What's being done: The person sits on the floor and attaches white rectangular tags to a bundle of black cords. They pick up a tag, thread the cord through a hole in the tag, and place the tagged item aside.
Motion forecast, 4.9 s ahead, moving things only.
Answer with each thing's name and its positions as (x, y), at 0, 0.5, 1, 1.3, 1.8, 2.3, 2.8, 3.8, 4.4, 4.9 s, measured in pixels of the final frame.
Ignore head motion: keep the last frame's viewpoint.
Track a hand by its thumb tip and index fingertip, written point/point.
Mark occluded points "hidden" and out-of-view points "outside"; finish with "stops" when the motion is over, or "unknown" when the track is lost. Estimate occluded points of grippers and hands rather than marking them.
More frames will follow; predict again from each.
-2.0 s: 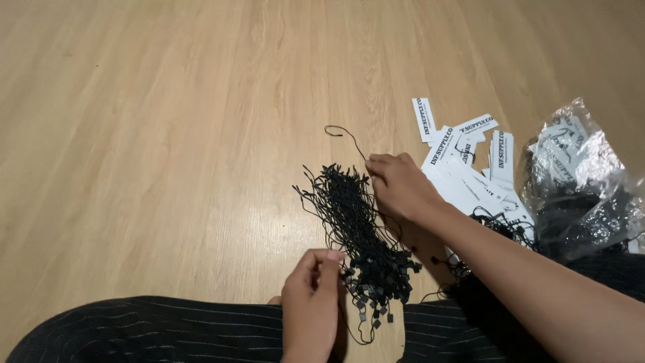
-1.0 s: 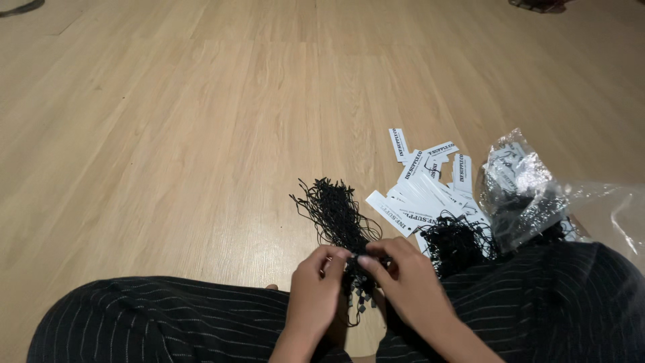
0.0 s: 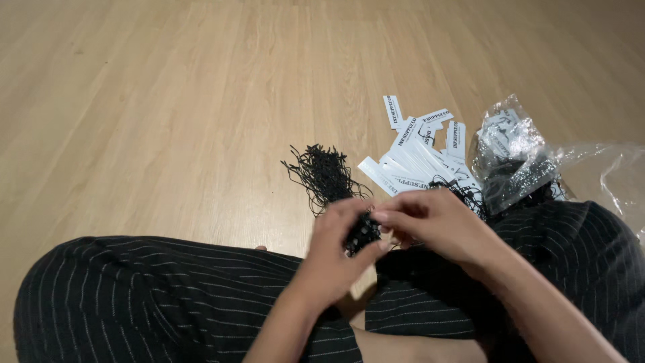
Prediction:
single black cord with clasp: (341, 278) (341, 278) (341, 278) (341, 278) (344, 271) (348, 262) (360, 265) (363, 249) (344, 228) (350, 184)
left hand: (385, 244)/(375, 204) (368, 225)/(381, 238) (339, 305)/(312, 291) (337, 285)/(310, 253) (318, 278)/(314, 272) (347, 269)/(337, 281) (357, 259)/(362, 268) (366, 217)/(384, 265) (322, 199)/(337, 203) (308, 139)/(318, 139)
right hand: (373, 218)/(376, 233) (342, 134)/(343, 141) (397, 188)/(401, 173) (369, 285)/(378, 286) (366, 277)/(371, 282) (359, 279)/(354, 249) (355, 273)/(343, 278) (368, 248)/(364, 269) (381, 240)/(372, 258) (399, 215)/(387, 227)

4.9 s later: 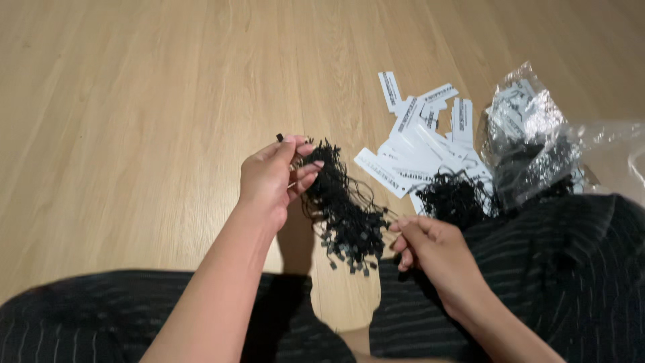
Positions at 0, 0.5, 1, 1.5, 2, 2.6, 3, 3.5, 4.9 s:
aligned bundle of black cords: (340, 207) (340, 207) (331, 197) (332, 203) (330, 200) (329, 198) (324, 196) (325, 193) (257, 187)
single black cord with clasp: (345, 189) (330, 104) (343, 168) hidden hidden hidden hidden hidden hidden
left hand: (292, 141)/(305, 140) (307, 75)/(310, 74) (332, 216)/(332, 220) (316, 244)/(312, 221) (337, 251)/(331, 218) (380, 284)/(352, 196) (378, 287)/(344, 192) (316, 289)/(363, 198) (259, 252)/(235, 139)
right hand: (402, 219)/(389, 233) (361, 98)/(348, 110) (356, 225)/(357, 212) (385, 226)/(373, 202) (366, 243)/(365, 220) (384, 216)/(374, 213) (367, 223)/(367, 197) (319, 270)/(330, 222) (422, 213)/(437, 168)

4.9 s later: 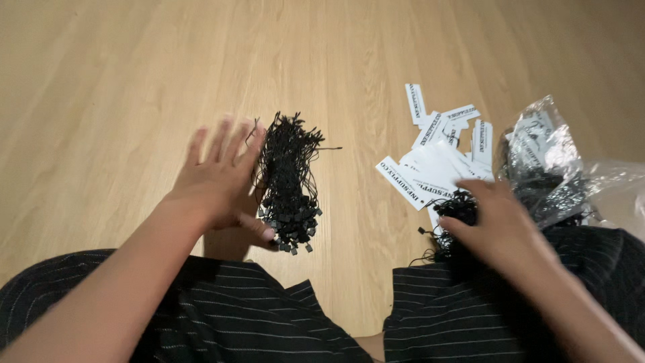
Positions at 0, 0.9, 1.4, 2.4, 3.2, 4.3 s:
tangled clump of black cords: (462, 217) (439, 231) (468, 231) (479, 222) (493, 221) (493, 221)
left hand: (272, 245)/(261, 128) (387, 251)/(395, 236) (317, 226)/(320, 206) (338, 236)/(338, 217) (304, 216)/(301, 222) (296, 239)/(295, 189)
right hand: (441, 224)/(458, 182) (464, 215)/(468, 201) (394, 247)/(387, 231) (515, 215)/(502, 214) (352, 208)/(348, 196) (331, 188)/(326, 184)

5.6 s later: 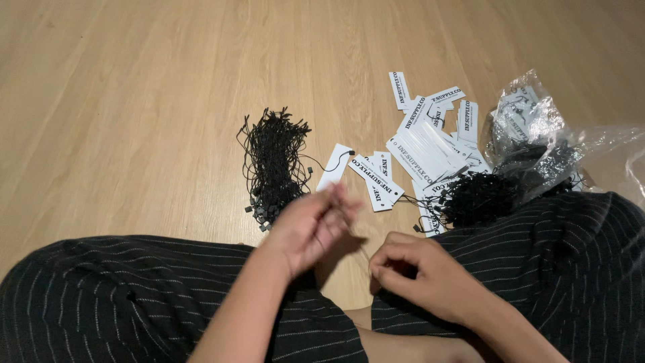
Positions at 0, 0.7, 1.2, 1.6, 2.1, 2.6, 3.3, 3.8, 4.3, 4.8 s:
white rectangular tag: (335, 167) (335, 167) (335, 167) (335, 167) (335, 167) (335, 167) (340, 166) (347, 182) (355, 222) (365, 247)
single black cord with clasp: (365, 252) (380, 234) (387, 222) (367, 228) (354, 243) (358, 246) (387, 218) (387, 221) (378, 219) (377, 219)
left hand: (335, 187)/(344, 189) (378, 226)/(386, 247) (358, 210)/(367, 225) (362, 251)/(375, 251) (345, 237)/(346, 231) (346, 234)/(350, 234) (349, 215)/(335, 191) (341, 214)/(337, 208) (333, 220)/(331, 201) (346, 229)/(334, 214)
right hand: (376, 274)/(373, 283) (393, 218)/(384, 228) (421, 207)/(449, 184) (355, 231)/(348, 222) (354, 240)/(344, 235) (350, 252)/(348, 261) (376, 208)/(374, 203) (375, 210)/(373, 204) (375, 213)/(372, 206) (381, 210)/(372, 214)

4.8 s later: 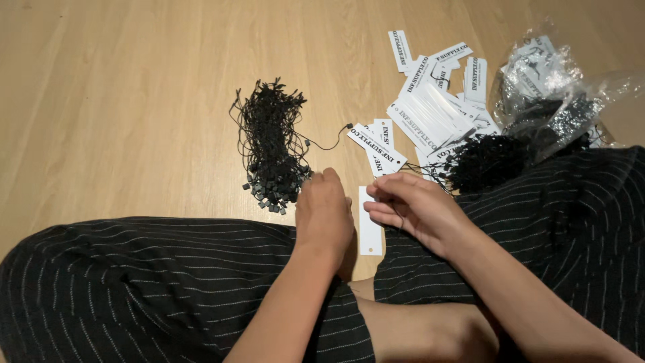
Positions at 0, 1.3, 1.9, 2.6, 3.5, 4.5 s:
white rectangular tag: (370, 221) (370, 221) (367, 236) (371, 167) (368, 210) (377, 215)
single black cord with clasp: (377, 192) (384, 216) (380, 211) (397, 170) (380, 198) (382, 186)
left hand: (346, 203)/(333, 190) (364, 211)/(350, 193) (368, 224)/(347, 200) (407, 195)/(400, 198) (371, 179)/(380, 184) (382, 189)/(388, 165)
right hand: (381, 182)/(372, 187) (405, 169)/(398, 170) (399, 170)/(394, 171) (400, 162)/(389, 159) (377, 185)/(371, 183) (380, 168)/(367, 174)

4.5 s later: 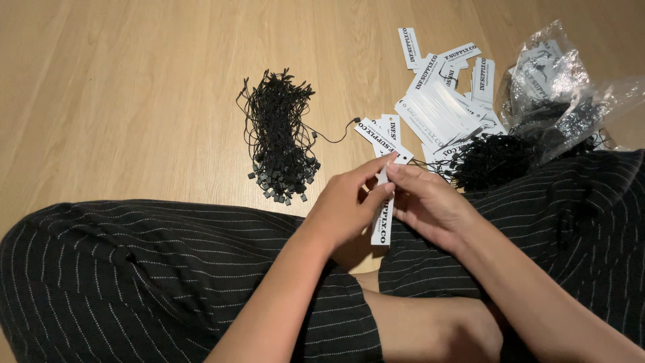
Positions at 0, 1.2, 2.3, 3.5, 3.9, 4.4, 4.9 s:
white rectangular tag: (383, 209) (322, 159) (359, 170) (366, 191) (355, 156) (370, 192) (372, 165)
single black cord with clasp: (389, 179) (364, 176) (356, 175) (371, 167) (342, 181) (370, 172) (361, 173)
left hand: (390, 182)/(396, 159) (310, 147)/(323, 145) (347, 154)/(347, 159) (364, 161)/(362, 164) (326, 152)/(328, 155) (361, 172)/(357, 169) (351, 163)/(337, 157)
right hand: (388, 161)/(373, 168) (450, 144)/(439, 154) (368, 179)/(372, 178) (385, 162)/(383, 166) (352, 195)/(351, 196) (381, 167)/(385, 170) (368, 176)/(374, 178)

